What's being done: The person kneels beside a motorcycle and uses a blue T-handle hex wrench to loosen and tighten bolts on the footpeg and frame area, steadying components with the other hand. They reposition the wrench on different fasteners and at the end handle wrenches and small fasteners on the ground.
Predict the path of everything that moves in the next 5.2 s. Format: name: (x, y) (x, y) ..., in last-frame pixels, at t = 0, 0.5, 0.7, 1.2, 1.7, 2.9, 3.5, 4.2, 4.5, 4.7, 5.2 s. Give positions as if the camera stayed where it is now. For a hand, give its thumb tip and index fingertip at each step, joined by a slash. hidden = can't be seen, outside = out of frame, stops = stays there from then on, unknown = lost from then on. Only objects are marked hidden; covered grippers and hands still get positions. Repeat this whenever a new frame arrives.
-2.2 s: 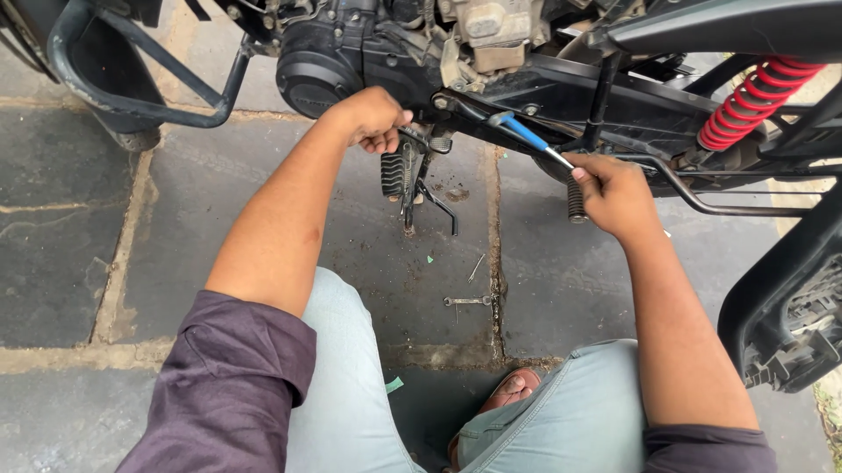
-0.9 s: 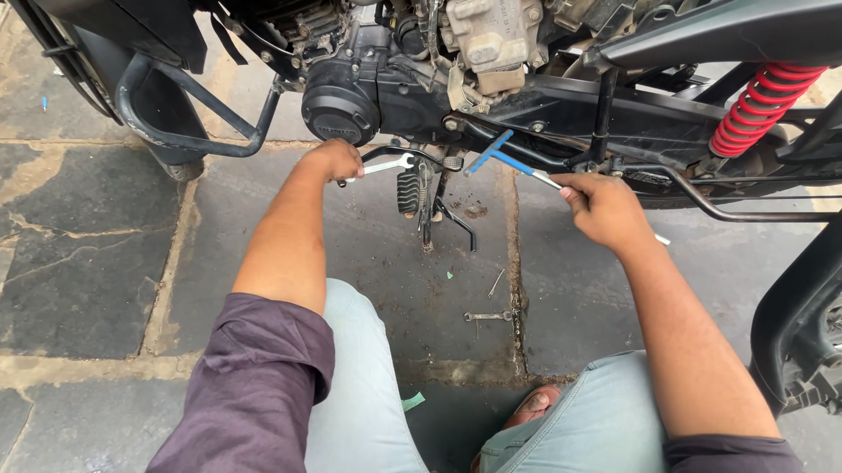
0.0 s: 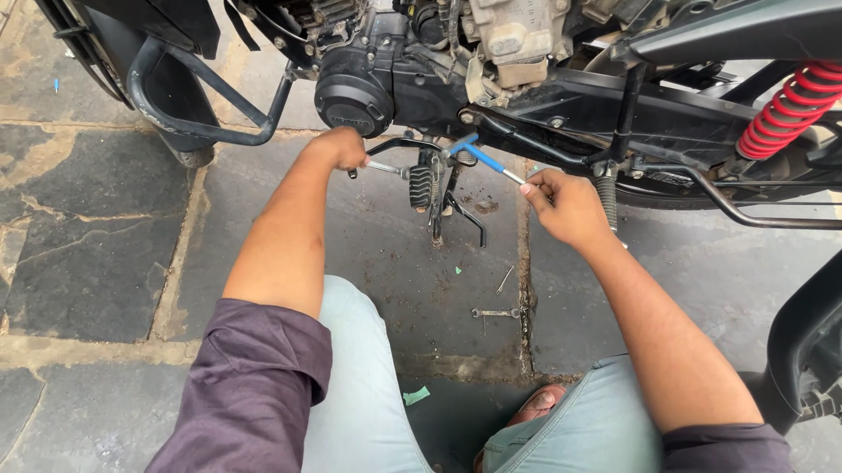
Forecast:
blue T-handle socket wrench: (505, 172) (486, 180) (477, 162) (470, 176) (477, 167) (490, 152) (537, 187) (549, 193) stops
large silver open-end spanner: (378, 166) (372, 175) (369, 177) (366, 181) (372, 173) (406, 226) (440, 221) stops
left hand: (368, 165)/(357, 165) (367, 166)/(353, 163) (365, 168)/(347, 162) (366, 169)/(348, 172) (363, 157)/(353, 171) (387, 209)/(394, 213) (416, 135)/(417, 126) (427, 151)/(424, 142) (428, 143)/(429, 133) stops
right hand: (524, 189)/(531, 189) (486, 195)/(508, 189) (476, 172)/(489, 178) (473, 181)/(478, 148) (470, 170)/(484, 152) (489, 167)/(481, 157) (524, 196)/(520, 201) (536, 202)/(530, 205) stops

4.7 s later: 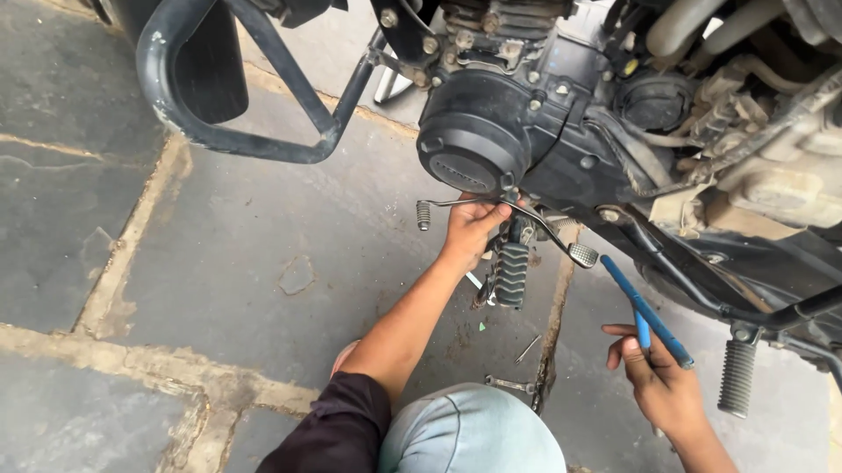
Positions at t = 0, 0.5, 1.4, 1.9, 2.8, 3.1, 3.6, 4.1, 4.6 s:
blue T-handle socket wrench: (645, 338) (648, 349) (673, 362) (708, 370) (742, 365) (719, 359) (744, 357) (821, 366) outside
left hand: (508, 212)/(507, 194) (503, 209)/(505, 193) (532, 217)/(511, 230) (707, 313)/(676, 279) (756, 304)/(717, 273) (693, 345)/(701, 281) (743, 397)/(773, 369) outside (731, 332)/outside
right hand: (628, 343)/(611, 333) (631, 352)/(614, 340) (678, 378)/(676, 353) (712, 391)/(730, 375) (748, 362)/(750, 348) (727, 364)/(739, 350) (708, 347)/(729, 336) (817, 381)/outside outside

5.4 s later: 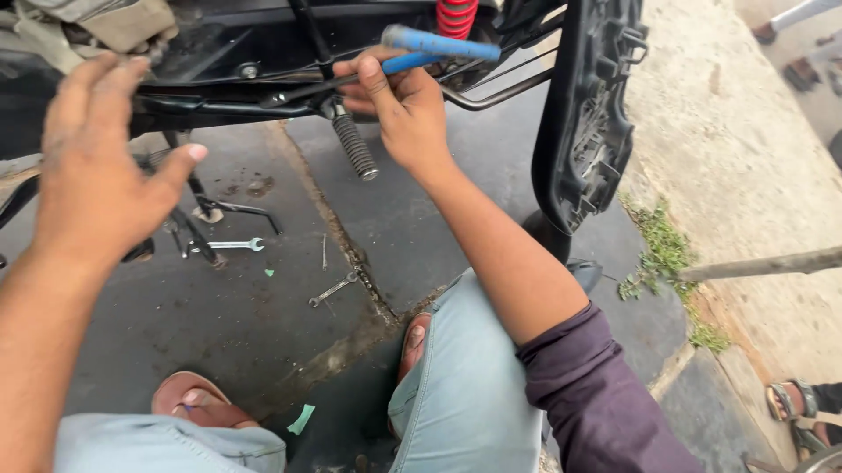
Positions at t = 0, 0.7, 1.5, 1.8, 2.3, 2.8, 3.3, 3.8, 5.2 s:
blue T-handle socket wrench: (391, 67) (627, 101) hidden hidden (517, 109) (538, 81) (504, 85) (510, 85) (571, 18)
left hand: (195, 156)/(132, 72) (210, 147)/(144, 58) (210, 155)/(157, 82) (214, 153)/(155, 85) (217, 152)/(153, 76) (216, 150)/(152, 75) (217, 149)/(153, 75) (216, 153)/(154, 72) (227, 160)/(161, 85)
right hand: (369, 63)/(356, 63) (639, 75)/(623, 68) unknown

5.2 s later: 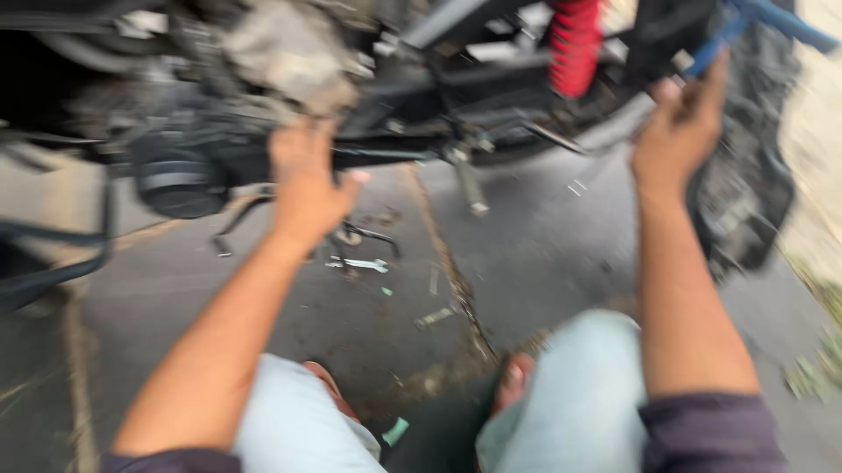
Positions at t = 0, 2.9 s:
blue T-handle socket wrench: (697, 66) (431, 245)
left hand: (364, 178)/(330, 118) (421, 227)/(408, 232)
right hand: (669, 98)/(716, 56) (411, 256)/(419, 243)

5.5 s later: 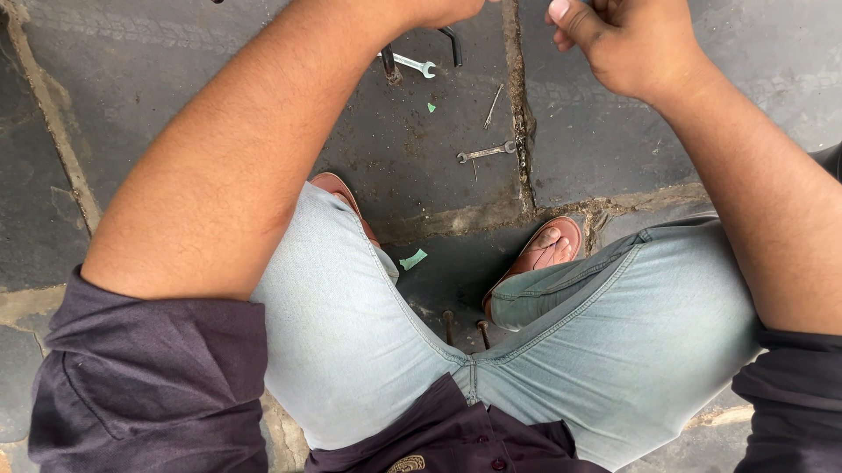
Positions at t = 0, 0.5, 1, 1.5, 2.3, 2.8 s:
blue T-handle socket wrench: hidden (474, 51) (507, 32) (501, 53) (504, 45) (504, 52)
right hand: (556, 6)/(560, 16) (551, 39)/(536, 14) (565, 51)/(546, 22) (560, 72)/(555, 43) (557, 75)/(555, 47) (553, 76)/(549, 50)

